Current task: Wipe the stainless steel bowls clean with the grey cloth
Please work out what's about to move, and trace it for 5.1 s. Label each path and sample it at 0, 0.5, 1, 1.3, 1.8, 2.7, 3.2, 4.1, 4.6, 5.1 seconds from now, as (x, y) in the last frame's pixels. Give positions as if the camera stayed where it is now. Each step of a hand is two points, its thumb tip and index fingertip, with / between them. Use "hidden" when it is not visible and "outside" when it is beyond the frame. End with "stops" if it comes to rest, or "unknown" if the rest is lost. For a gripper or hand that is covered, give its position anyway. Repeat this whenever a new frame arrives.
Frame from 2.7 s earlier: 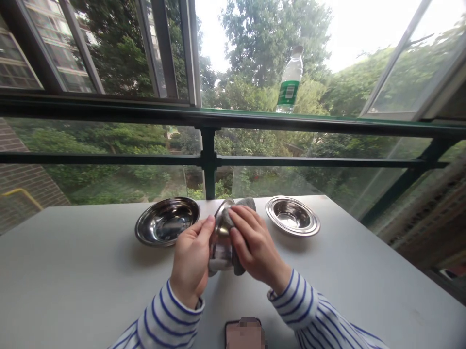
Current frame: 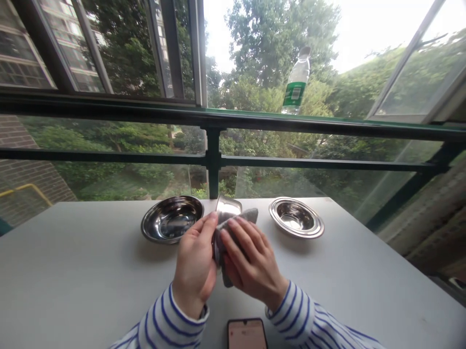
small deep stainless steel bowl: (226, 225) (227, 223) (231, 224) (231, 225) (234, 238) (229, 231) (230, 230) (233, 229) (239, 238) (239, 237)
grey cloth: (232, 238) (231, 236) (236, 238) (235, 240) (238, 247) (234, 247) (231, 247) (236, 244) (249, 243) (251, 243)
left hand: (223, 213)/(224, 213) (223, 213)/(226, 216) (227, 214)/(232, 216) (228, 216)/(234, 214) (234, 222)/(240, 217) (225, 217)/(231, 215) (227, 219)/(231, 214) (230, 219)/(238, 215) (237, 228)/(244, 239) (233, 228)/(242, 238)
right hand: (228, 257)/(220, 234) (226, 258)/(217, 236) (228, 259)/(220, 237) (230, 250)/(223, 229) (241, 233)/(237, 211) (237, 241)/(232, 215) (237, 243)/(229, 218) (239, 240)/(231, 216) (253, 225)/(244, 204) (253, 223)/(244, 204)

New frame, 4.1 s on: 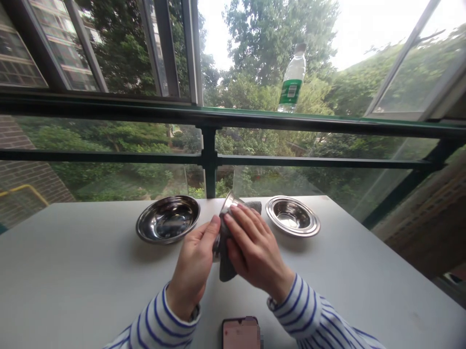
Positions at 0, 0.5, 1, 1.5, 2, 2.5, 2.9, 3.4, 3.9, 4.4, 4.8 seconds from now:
small deep stainless steel bowl: (227, 229) (233, 238) (233, 237) (223, 228) (220, 223) (223, 229) (224, 226) (231, 240) (235, 237) (223, 233) (222, 231)
grey cloth: (230, 244) (243, 243) (245, 243) (231, 242) (224, 244) (229, 248) (227, 248) (241, 247) (248, 246) (228, 250) (227, 250)
left hand: (224, 219)/(232, 215) (231, 228)/(238, 238) (227, 228)/(236, 238) (218, 216)/(229, 217) (211, 216)/(222, 226) (216, 219)/(219, 238) (216, 220)/(218, 241) (228, 227)/(229, 253) (236, 232)/(237, 255) (219, 220)/(225, 225) (217, 221)/(219, 235)
right hand: (233, 240)/(225, 216) (247, 224)/(238, 204) (247, 223)/(238, 204) (221, 262)/(209, 235) (224, 259)/(211, 232) (232, 245)/(224, 218) (228, 251)/(218, 224) (241, 232)/(233, 208) (249, 220)/(239, 203) (227, 253)/(218, 225) (229, 251)/(219, 226)

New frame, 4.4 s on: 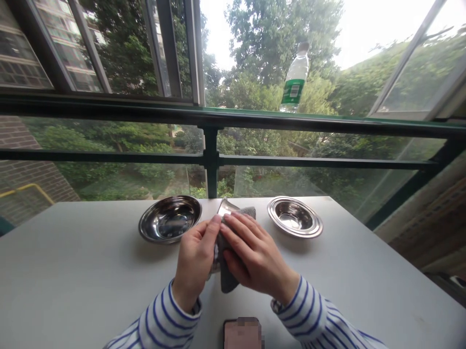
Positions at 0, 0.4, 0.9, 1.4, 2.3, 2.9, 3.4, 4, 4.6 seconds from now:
small deep stainless steel bowl: (224, 233) (224, 231) (224, 231) (226, 239) (236, 236) (229, 236) (230, 237) (224, 244) (227, 244)
grey cloth: (229, 250) (229, 250) (227, 250) (235, 252) (246, 250) (231, 254) (236, 253) (230, 256) (233, 257)
left hand: (220, 220)/(227, 225) (219, 221)/(220, 235) (218, 220)/(220, 239) (222, 222)/(222, 243) (235, 233)/(242, 244) (226, 223)/(231, 231) (229, 226)/(235, 227) (223, 223)/(228, 234) (226, 222)/(230, 233)
right hand: (229, 253)/(219, 225) (230, 251)/(221, 226) (231, 250)/(222, 225) (236, 240)/(228, 217) (248, 224)/(238, 207) (235, 241)/(226, 218) (240, 235)/(231, 214) (236, 242)/(226, 220) (234, 248)/(222, 225)

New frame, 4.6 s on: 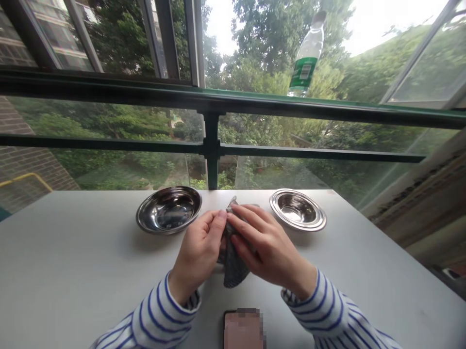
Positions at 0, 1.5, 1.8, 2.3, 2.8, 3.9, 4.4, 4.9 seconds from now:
small deep stainless steel bowl: (227, 237) (230, 237) (233, 236) (229, 234) (219, 222) (227, 225) (234, 226) (234, 229)
grey cloth: (234, 249) (242, 247) (246, 245) (243, 245) (223, 246) (230, 245) (245, 235) (248, 237)
left hand: (227, 214)/(231, 225) (228, 217)/(231, 235) (229, 217)/(234, 234) (222, 212)/(225, 229) (211, 205)/(216, 218) (220, 211)/(227, 216) (221, 216)/(226, 233) (222, 217)/(225, 238)
right hand: (235, 240)/(223, 217) (245, 230)/(233, 208) (248, 221)/(237, 204) (246, 227)/(235, 206) (229, 248)/(217, 222) (235, 235)/(227, 211) (251, 217)/(240, 200) (254, 216)/(242, 199)

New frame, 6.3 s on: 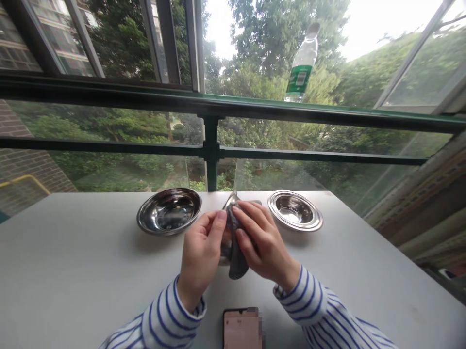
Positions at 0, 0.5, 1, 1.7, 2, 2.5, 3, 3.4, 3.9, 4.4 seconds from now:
small deep stainless steel bowl: (229, 231) (226, 229) (230, 234) (243, 235) (243, 236) (242, 240) (242, 235) (243, 243) (240, 242) (239, 239)
grey cloth: (237, 242) (234, 244) (242, 248) (257, 249) stops
left hand: (225, 214)/(228, 222) (219, 210)/(219, 206) (224, 213)/(224, 211) (242, 234)/(245, 225) (242, 235)/(247, 224) (237, 230)/(242, 221) (244, 237)/(248, 223) (241, 232)/(247, 223) (237, 227)/(240, 218) (233, 222)/(235, 219)
right hand: (240, 234)/(231, 209) (233, 245)/(224, 219) (248, 225)/(238, 213) (254, 210)/(250, 210) (257, 211)/(253, 213) (255, 210)/(251, 212) (257, 212)/(251, 215) (259, 213)/(254, 216) (258, 215)/(253, 219) (257, 211)/(251, 213)

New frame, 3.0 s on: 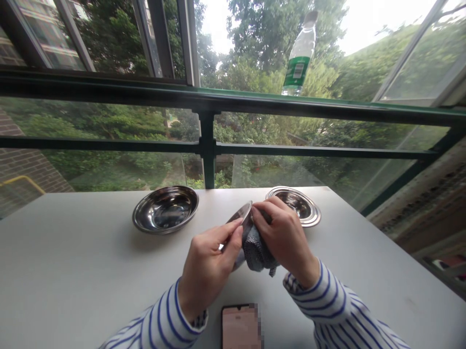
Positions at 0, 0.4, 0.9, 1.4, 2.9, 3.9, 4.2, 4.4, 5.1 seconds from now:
small deep stainless steel bowl: (240, 233) (241, 241) (238, 239) (237, 236) (246, 240) (233, 232) (224, 228) (221, 227) (228, 227)
grey cloth: (258, 245) (259, 246) (259, 248) (258, 247) (257, 254) (276, 192) (234, 209) (238, 208) (251, 229)
left hand: (242, 235)/(246, 220) (239, 230)/(245, 220) (234, 224)/(238, 216) (231, 219)/(232, 216) (241, 230)/(250, 230) (216, 210)/(220, 218) (210, 208)/(213, 212) (208, 206)/(212, 216) (215, 213)/(222, 220)
right hand: (255, 209)/(249, 212) (257, 210)/(252, 213) (256, 212)/(251, 217) (255, 208)/(249, 210) (265, 209)/(266, 218) (283, 196)/(275, 179) (236, 232)/(231, 199) (239, 239)/(224, 214) (244, 224)/(234, 202)

